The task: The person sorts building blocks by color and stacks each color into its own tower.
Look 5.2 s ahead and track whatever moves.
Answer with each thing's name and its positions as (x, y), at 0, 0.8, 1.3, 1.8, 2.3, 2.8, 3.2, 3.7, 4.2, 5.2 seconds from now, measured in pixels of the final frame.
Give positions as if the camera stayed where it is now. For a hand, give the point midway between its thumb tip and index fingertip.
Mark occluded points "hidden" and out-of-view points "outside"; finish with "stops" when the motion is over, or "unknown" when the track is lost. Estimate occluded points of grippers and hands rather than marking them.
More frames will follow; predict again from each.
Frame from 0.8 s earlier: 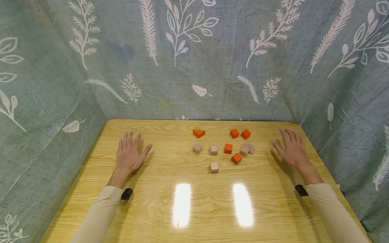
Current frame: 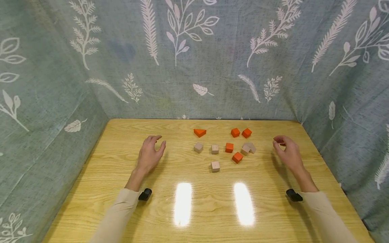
plain wooden cube: (215, 166) (215, 166) (215, 166) (216, 166) (206, 169) (195, 172) (185, 172) (174, 171) stops
plain wooden cube: (215, 149) (215, 149) (215, 149) (215, 149) (215, 149) (215, 149) (215, 149) (215, 148) (210, 153) (189, 167)
left hand: (159, 140) (192, 152) (209, 162) (212, 167) (203, 170) (191, 174) (180, 174) (171, 173) stops
right hand: (271, 141) (257, 142) (250, 143) (241, 145) (231, 144) (220, 145) (213, 147) (210, 149) (206, 154) (184, 168)

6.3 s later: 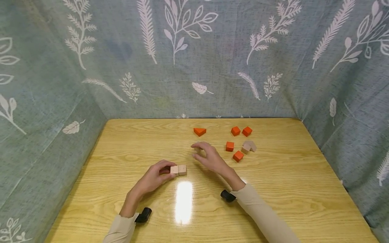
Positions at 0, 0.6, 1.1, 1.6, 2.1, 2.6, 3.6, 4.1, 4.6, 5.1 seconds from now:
plain wooden cube: (198, 147) (197, 146) (195, 151) (185, 159) (175, 167) stops
right hand: (186, 152) (191, 146) (189, 151) (180, 160) (170, 169) (168, 170) (201, 153) (223, 146) (238, 144) (239, 146)

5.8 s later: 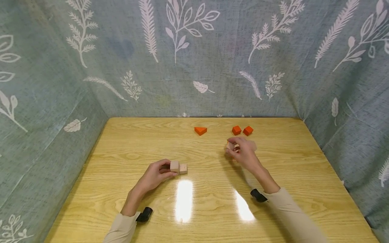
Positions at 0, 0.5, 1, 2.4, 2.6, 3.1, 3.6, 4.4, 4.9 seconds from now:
plain wooden cube: (229, 146) (211, 152) (193, 159) (183, 167) stops
right hand: (222, 146) (203, 152) (185, 160) (179, 163) (187, 158) (211, 149) (235, 142) (245, 145) (241, 144)

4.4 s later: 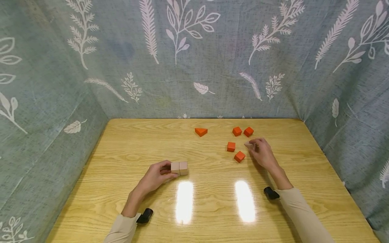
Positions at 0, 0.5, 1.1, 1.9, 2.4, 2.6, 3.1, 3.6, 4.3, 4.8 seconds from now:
plain wooden triangular block: (250, 145) (247, 145) (222, 149) (186, 162) (178, 164) stops
left hand: (172, 173) (172, 173) (172, 173) (172, 173) (172, 173) (172, 173) (173, 172) (170, 163) (185, 160) (205, 163)
right hand: (246, 146) (242, 145) (218, 149) (182, 161) (174, 165) (173, 166) (174, 162) (190, 158) (215, 153) (232, 151)

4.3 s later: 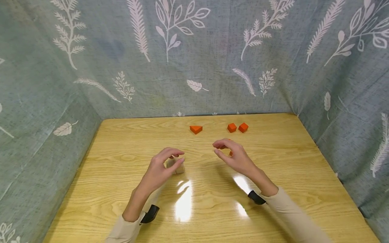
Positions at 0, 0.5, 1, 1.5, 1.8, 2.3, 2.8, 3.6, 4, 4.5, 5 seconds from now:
red-orange cube: (232, 154) (232, 154) (232, 154) (234, 155) (229, 161) (225, 166) stops
red-orange cube: (226, 143) (226, 143) (226, 143) (226, 143) (226, 143) (226, 143) (226, 143) (226, 143) (226, 143) (227, 144) (233, 152)
left hand: (179, 159) (199, 161) (213, 165) (213, 164) (215, 164) (217, 167) (218, 168) stops
right hand: (209, 150) (226, 148) (232, 149) (230, 155) (225, 161) (222, 167) (220, 168) (223, 143) (223, 144) (224, 144) (230, 153)

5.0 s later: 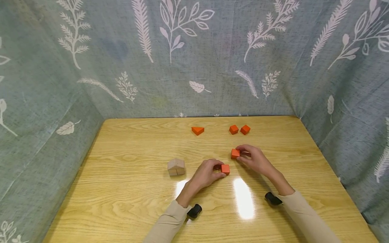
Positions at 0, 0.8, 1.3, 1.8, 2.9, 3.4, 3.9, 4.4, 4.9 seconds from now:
red-orange cube: (235, 154) (234, 168) stops
red-orange cube: (234, 130) (234, 130) (234, 130) (234, 130) (233, 130) (233, 133) (235, 139) (235, 149) (229, 162)
right hand: (232, 154) (231, 170) (229, 170) (232, 151) (229, 129) (228, 133) (229, 141) (230, 151) (224, 164)

